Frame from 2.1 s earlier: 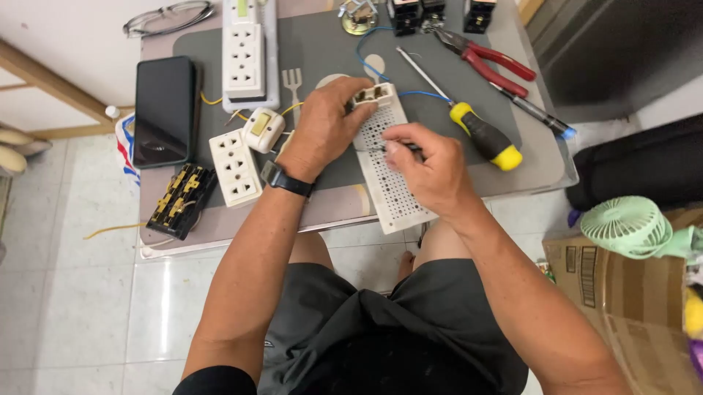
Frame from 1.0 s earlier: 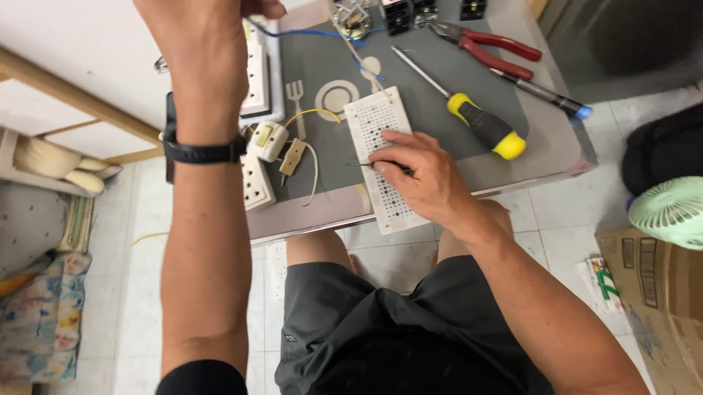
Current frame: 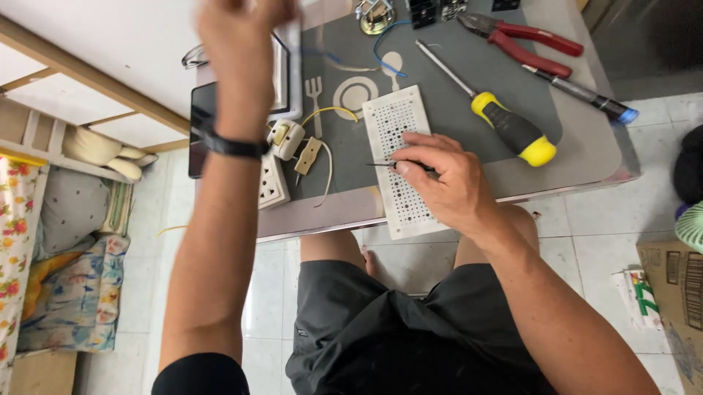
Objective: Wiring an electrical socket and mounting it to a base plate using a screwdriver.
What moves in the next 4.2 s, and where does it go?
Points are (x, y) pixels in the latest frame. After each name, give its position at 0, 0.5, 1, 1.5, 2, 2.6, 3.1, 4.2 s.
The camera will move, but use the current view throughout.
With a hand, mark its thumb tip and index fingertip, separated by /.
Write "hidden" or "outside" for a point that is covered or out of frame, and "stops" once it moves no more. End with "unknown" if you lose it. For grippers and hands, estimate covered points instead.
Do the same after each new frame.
white perforated base plate: (404, 162) (404, 162) (404, 162) (398, 166) (392, 182) (374, 210) (387, 178) (349, 159)
small black screwdriver: (410, 166) (414, 164) (413, 162) hidden hidden (403, 338) hidden hidden
left hand: (281, 2)/(286, 6) (324, 114)/(337, 104) (279, 121)/(302, 108) (415, 237)/(417, 206) (406, 235)/(405, 215) (366, 277)/(350, 256) (395, 234)/(400, 197) (389, 222)/(391, 195)
right hand: (403, 166)/(394, 155) (406, 164)/(398, 153) (410, 159)/(401, 151) (452, 219)/(446, 201) outside (407, 328)/(395, 325) (389, 339)/(383, 334) (390, 304)/(388, 322)

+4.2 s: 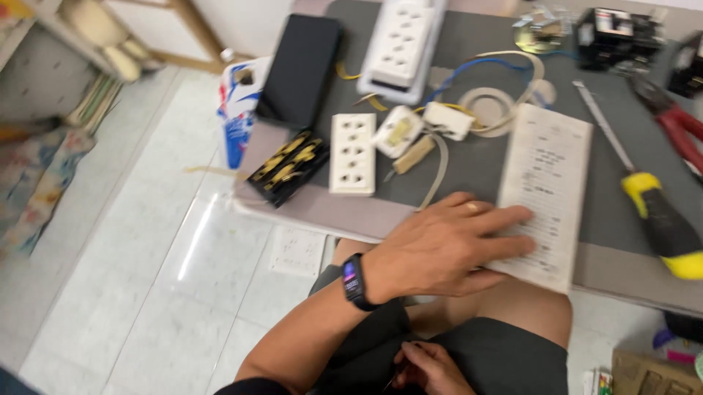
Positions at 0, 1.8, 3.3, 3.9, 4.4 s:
white perforated base plate: (542, 195) (542, 194) (535, 226) (535, 218) (527, 219)
left hand: (504, 276)/(525, 247) (507, 270)/(518, 243) (500, 304)/(517, 295) (499, 309)/(508, 289) (460, 149)/(466, 136)
right hand: (403, 340)/(394, 359) (698, 217)/(689, 183) (640, 218)/(601, 187) (668, 208)/(611, 209) (656, 194)/(615, 229)

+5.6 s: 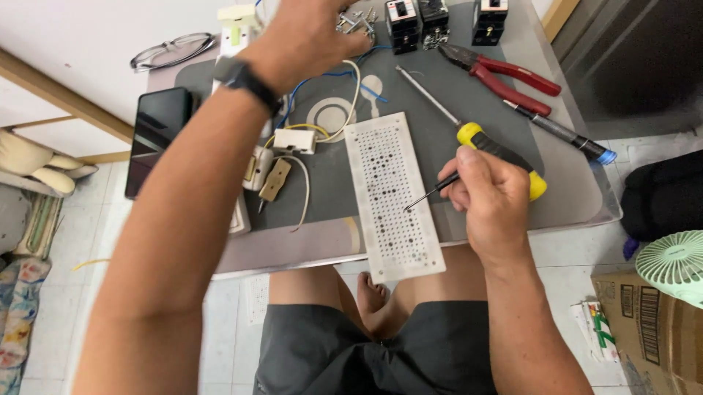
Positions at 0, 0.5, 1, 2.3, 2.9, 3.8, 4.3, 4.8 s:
small black screwdriver: (442, 184) (442, 181) (447, 182) (449, 185) (450, 183) (452, 183) (449, 183) (467, 171)
black circuit breaker with white label: (403, 24) (390, 51) (372, 85) (381, 138) (379, 139) (377, 52) (383, 49) (390, 45)
right hand: (465, 150)/(444, 182) (466, 148)/(445, 180) (470, 151)/(449, 179) (475, 150)/(452, 179) (476, 150)/(452, 179) (480, 148)/(453, 179) (478, 151)/(450, 172) (496, 145)/(467, 167)

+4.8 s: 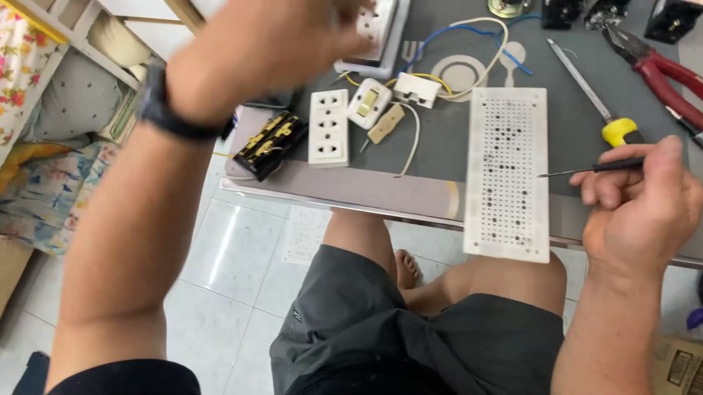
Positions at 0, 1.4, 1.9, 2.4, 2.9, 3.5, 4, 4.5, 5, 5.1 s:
white socket block with blue and white wires: (416, 90) (416, 90) (425, 93) (423, 15) outside (503, 79) (504, 181) (482, 205) (494, 202) (535, 204)
small black screwdriver: (610, 166) (605, 166) (604, 165) (603, 167) (606, 174) (543, 208) (591, 235) (577, 254) (569, 242) (588, 236)
white rocker switch with yellow wire: (369, 102) (356, 112) (365, 113) stops
left hand: (369, 42)/(348, 33) (337, 136)/(381, 89) (413, 97)/(419, 93) (435, 26)/(410, 26) outside (533, 40)/outside (526, 265)/(574, 167) (494, 237)/(541, 204) (506, 241)/(535, 216) (542, 258)/(568, 225)
right hand: (666, 144)/(608, 163) (662, 140)/(605, 163) (671, 140)/(609, 160) (669, 141)/(605, 164) (673, 142)/(607, 169) (463, 188)/(508, 153) (497, 198)/(541, 175) (517, 209)/(531, 221) (501, 213)/(527, 185) (499, 216)/(540, 185)

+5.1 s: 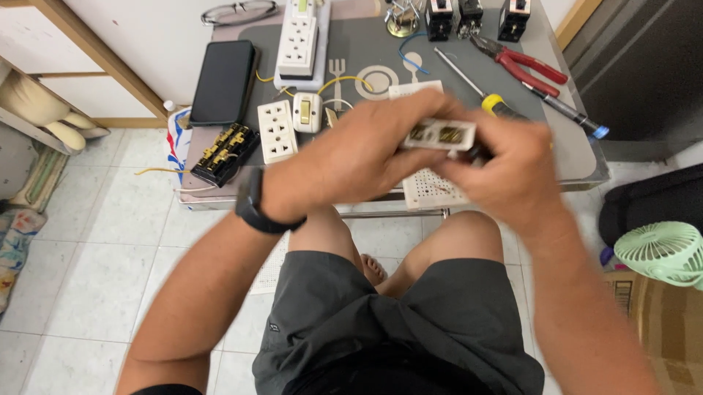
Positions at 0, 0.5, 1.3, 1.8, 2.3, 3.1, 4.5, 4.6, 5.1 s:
white socket block with blue and white wires: (439, 135) (569, 25) (520, 31) (524, 65) (486, 88) (500, 60) (441, 65) (437, 59) (426, 54)
small black screwdriver: (479, 154) (643, 46) (572, 47) (579, 75) (539, 104) (551, 88) (482, 80) (485, 104) (438, 158)
left hand: (447, 160)/(455, 129) (462, 57)/(423, 47) (448, 71)/(448, 80) (409, 52)/(409, 60) (441, 108)/(432, 111) (417, 69)/(414, 73) (443, 78)/(454, 60) (439, 71)/(447, 44) (431, 65)/(438, 42)
right hand: (421, 157)/(442, 127) (525, 52)/(566, 12) (494, 57)/(528, 57) (496, 64)/(525, 54) (477, 88)/(503, 90) (484, 80)/(506, 48) (441, 91)/(467, 93) (439, 112)/(475, 113) (434, 175)/(435, 187)

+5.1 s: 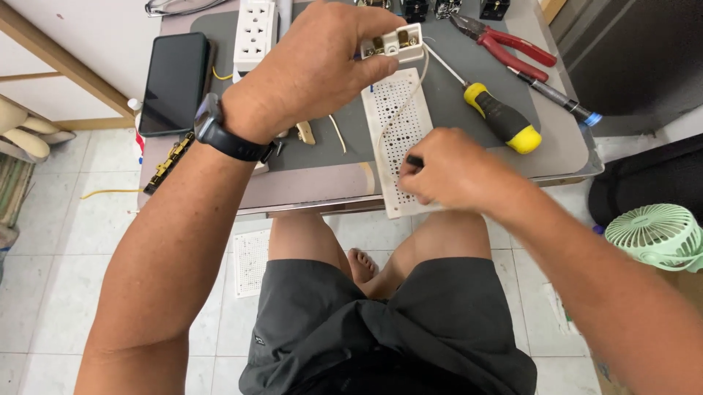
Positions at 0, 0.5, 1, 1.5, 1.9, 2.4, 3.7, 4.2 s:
white socket block with blue and white wires: (392, 45) (399, 51) (398, 39) (383, 44) (383, 48) (393, 32) (412, 107) (406, 92)
white perforated base plate: (402, 143) (402, 143) (402, 143) (402, 143) (402, 143) (402, 143) (411, 194) (426, 203)
small black screwdriver: (415, 161) (406, 158) (472, 46) (458, 38) (458, 44) (441, 52) (465, 266) (456, 97)
left hand: (399, 59)/(406, 30) (389, 64)/(358, 52) (402, 53)/(413, 47) (388, 54)/(370, 60) (386, 60)/(398, 55) (396, 47)/(394, 46) (417, 118)/(421, 86) (406, 107)/(401, 95)
right hand: (411, 180)/(413, 193) (421, 179)/(435, 178) (439, 67)/(444, 79) (420, 66)/(427, 65) (423, 70)/(429, 74) (427, 64)/(431, 76) (428, 249)/(434, 287) (426, 107)/(431, 115)

